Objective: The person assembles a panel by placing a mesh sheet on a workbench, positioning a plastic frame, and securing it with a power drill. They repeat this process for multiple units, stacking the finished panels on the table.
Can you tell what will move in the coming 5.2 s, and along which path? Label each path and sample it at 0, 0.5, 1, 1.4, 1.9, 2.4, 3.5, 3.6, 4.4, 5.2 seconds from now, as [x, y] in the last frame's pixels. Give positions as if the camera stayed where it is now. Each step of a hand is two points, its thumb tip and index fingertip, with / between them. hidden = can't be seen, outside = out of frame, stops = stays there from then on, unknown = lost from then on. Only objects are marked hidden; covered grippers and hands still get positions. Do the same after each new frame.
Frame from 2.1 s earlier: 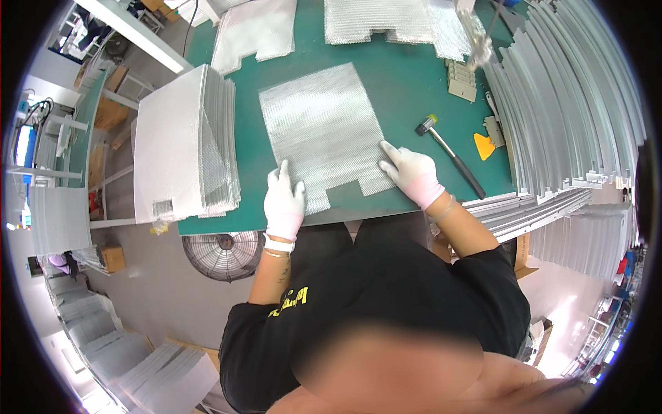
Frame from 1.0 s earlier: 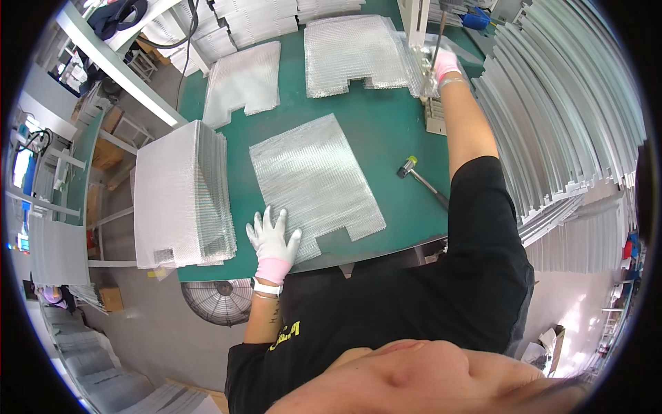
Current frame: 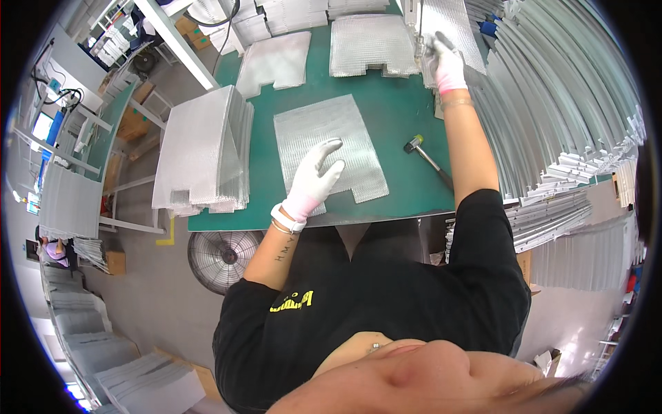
notched metal mesh sheet: [450, 28] [439, 13] [323, 118] [319, 139] [325, 152] [331, 153] [333, 175] stops
gray-green plastic latch: [444, 110] [444, 110] [444, 110] [444, 110] [444, 110] [447, 107] [345, 236] stops
left hand: [342, 167]/[339, 146] [342, 180]/[345, 166] [321, 167]/[315, 150] [304, 189]/[278, 167] [310, 196]/[288, 174] [309, 200]/[303, 170] [325, 234]/[333, 231] [325, 236]/[333, 232] [337, 235]/[344, 239] [337, 270]/[346, 268]
right hand: [436, 38]/[439, 30] [438, 17]/[441, 7] [357, 199]/[351, 173] [377, 171]/[385, 135] [372, 180]/[374, 156] [446, 120]/[444, 100] [357, 235]/[349, 234] [357, 236]/[348, 236] [367, 224]/[362, 228] [356, 237]/[344, 242]

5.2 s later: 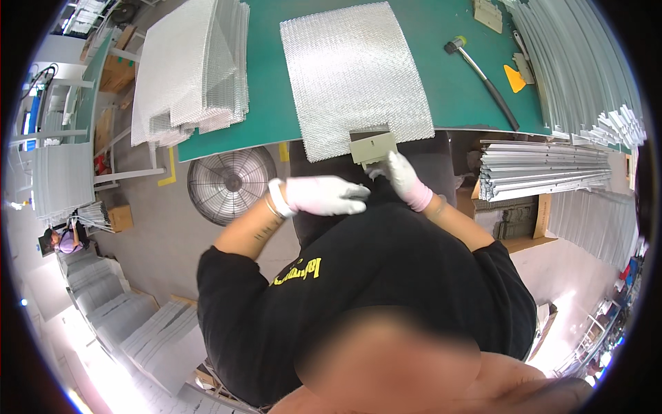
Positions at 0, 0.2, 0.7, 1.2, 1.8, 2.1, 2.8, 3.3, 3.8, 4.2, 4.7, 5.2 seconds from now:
notched metal mesh sheet: [356, 78] [355, 78] [369, 98] [371, 100] [372, 53] [372, 53] [372, 53] [372, 53] [372, 53] [372, 53] [388, 55] [372, 29]
gray-green plastic latch: [373, 148] [377, 146] [427, 152] [425, 155] [379, 101] [379, 101] [379, 101] [379, 101] [379, 101] [379, 101] [375, 101] [367, 68]
aluminum frame strip: hidden hidden hidden hidden [549, 161] [539, 159] [502, 165] [386, 194] [383, 233] [437, 179] [453, 129] [445, 124]
left hand: [365, 192]/[373, 189] [379, 113]/[389, 84] [408, 140]/[420, 113] [407, 145]/[419, 118] [379, 116]/[399, 90] [406, 185]/[413, 174] [409, 175]/[417, 156] [146, 204]/[194, 179] [297, 162]/[329, 179] [350, 168]/[327, 138] [428, 103]/[441, 101] [427, 69]/[431, 63]
right hand: [384, 151]/[369, 156] [387, 140]/[373, 141] [423, 141]/[415, 141] [423, 141]/[418, 137] [484, 158]/[481, 157] [450, 164]/[445, 156] [403, 175]/[402, 173] [565, 176]/[550, 153] [532, 24]/[520, 22] [438, 66]/[427, 68] [449, 148]/[458, 120] [446, 142]/[444, 116]

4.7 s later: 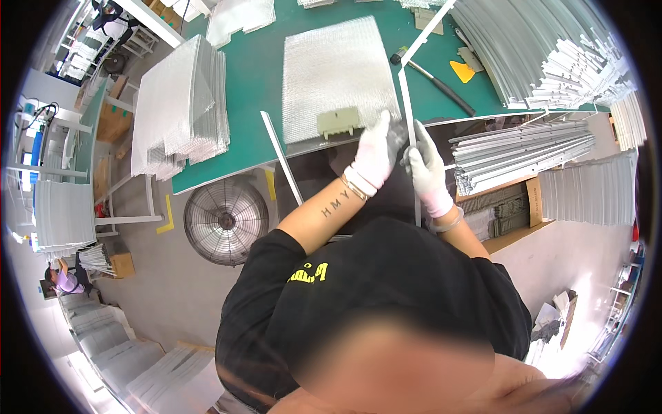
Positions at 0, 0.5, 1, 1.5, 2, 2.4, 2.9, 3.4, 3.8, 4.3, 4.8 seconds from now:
notched metal mesh sheet: [339, 77] [325, 58] [317, 56] [320, 53] [321, 53] [320, 51] [324, 52] [314, 59] [314, 64] [321, 71] [328, 51]
gray-green plastic latch: [338, 121] [328, 94] [319, 90] [322, 89] [323, 89] [317, 84] [322, 87] [318, 93] [324, 100] [339, 102] [360, 105]
aluminum frame strip: [411, 129] [403, 127] [396, 122] [394, 126] [398, 127] [395, 128] [390, 135] [395, 130] [396, 124] [419, 166] [425, 166]
left hand: [383, 112]/[395, 108] [378, 83]/[382, 78] [371, 80]/[372, 74] [373, 78]/[372, 75] [375, 84]/[376, 79] [356, 74]/[367, 72] [359, 74]/[366, 77] [367, 77]/[369, 76] [368, 81]/[374, 78] [270, 123]/[270, 116] [290, 127]/[274, 104]
right hand: [410, 147]/[415, 121] [406, 142]/[402, 122] [398, 133]/[394, 111] [394, 143]/[395, 118] [401, 142]/[398, 119] [395, 145]/[396, 120] [388, 154]/[394, 129] [395, 148]/[396, 122] [393, 132]/[392, 109] [382, 85]/[380, 85] [414, 89]/[408, 86]

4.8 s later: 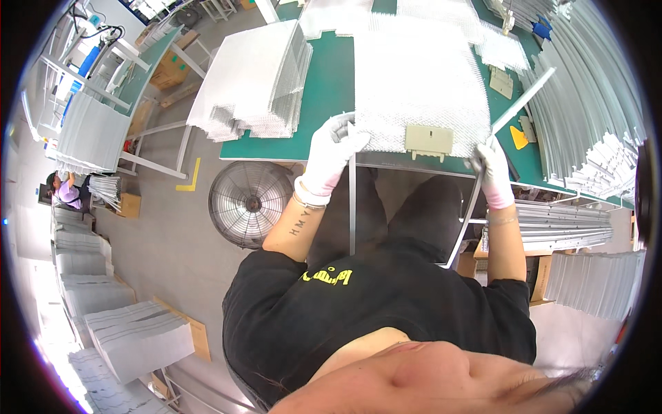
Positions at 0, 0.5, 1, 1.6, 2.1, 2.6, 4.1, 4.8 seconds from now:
notched metal mesh sheet: [419, 83] [407, 86] outside [430, 0] [437, 43] [430, 97] [423, 222] [431, 222]
gray-green plastic latch: [428, 140] [423, 177] [434, 48] [426, 88] [430, 116] [422, 142] [426, 154] hidden
aluminum frame strip: [469, 212] [465, 219] [412, 147] [415, 142] [424, 137] [420, 145] [447, 147] [465, 150]
left hand: [365, 137]/[354, 111] [330, 176]/[305, 135] [328, 53]/[312, 26] [369, 88]/[366, 75] [377, 53]/[372, 40] [380, 105]/[375, 87] [412, 163]/[424, 156] [450, 153]/[447, 161]
right hand: [478, 141]/[473, 137] [490, 162]/[485, 137] [509, 61]/[511, 52] [478, 98]/[478, 85] [507, 80]/[506, 62] [481, 121]/[479, 108] [502, 261]/[524, 251] [503, 246]/[519, 241]

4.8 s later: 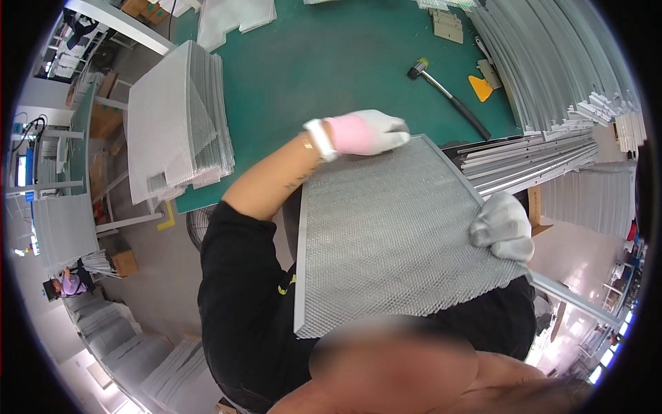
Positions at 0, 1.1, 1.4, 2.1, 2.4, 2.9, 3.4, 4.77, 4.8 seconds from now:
notched metal mesh sheet: [398, 230] [402, 219] [404, 219] [376, 110] [363, 66] [365, 57] [361, 59] [351, 93] [352, 94]
gray-green plastic latch: hidden [369, 148] [370, 148] [363, 134] [359, 128] [349, 129] [353, 130] [340, 161] [339, 162]
aluminum frame strip: [422, 138] [377, 135] [377, 134] [368, 135] [357, 135] [335, 139] [346, 138] [337, 167] [336, 169]
left hand: [405, 137]/[404, 140] [341, 192]/[351, 161] [338, 183]/[349, 154] [290, 137]/[287, 126] [278, 50]/[264, 42] [278, 14]/[269, 14] [277, 40]/[266, 24] [316, 193]/[313, 187] [327, 192]/[323, 184]
right hand: [477, 254]/[495, 244] [496, 247]/[497, 231] [504, 247]/[499, 227] [417, 132]/[489, 95] [380, 125]/[439, 91] [349, 132]/[347, 106] [378, 83]/[413, 53] [461, 55]/[405, 15] [452, 55]/[398, 17]

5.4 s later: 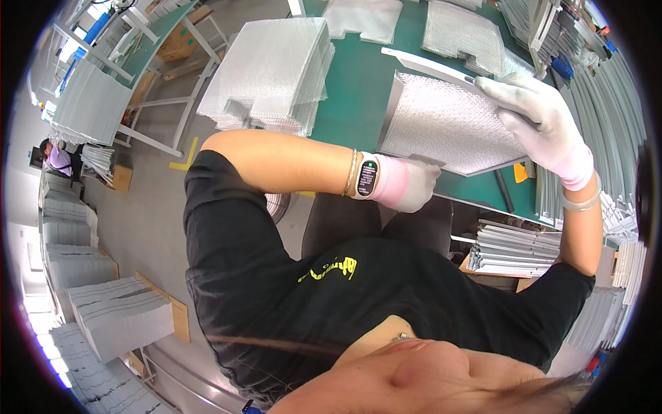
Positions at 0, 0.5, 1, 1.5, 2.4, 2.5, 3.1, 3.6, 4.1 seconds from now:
notched metal mesh sheet: [453, 124] [458, 121] [461, 116] [459, 118] [452, 123] [451, 123] [432, 80] [439, 97] [438, 96]
gray-green plastic latch: [428, 160] [430, 160] [429, 159] [428, 159] [431, 157] [430, 156] [386, 62] [391, 70] [391, 70]
aluminum frame strip: [447, 171] [428, 164] [427, 164] [428, 164] [428, 162] [428, 161] [375, 51] [381, 59] [380, 60]
mallet with black handle: [502, 184] [502, 184] [502, 184] [502, 184] [502, 184] [502, 184] [496, 176] [627, 195] [576, 178]
left hand: [405, 194]/[402, 189] [423, 85]/[395, 29] [425, 65]/[402, 41] [410, 63]/[393, 43] [409, 63]/[402, 45] [410, 65]/[403, 47] [526, 146]/[547, 145] [517, 144]/[526, 95] [513, 145]/[527, 99]
right hand: [511, 116]/[483, 83] [510, 113]/[482, 80] [511, 106]/[485, 74] [506, 107]/[482, 77] [434, 78]/[435, 62] [434, 83]/[431, 64] [494, 176]/[498, 171] [612, 211]/[629, 180] [574, 201]/[587, 167]

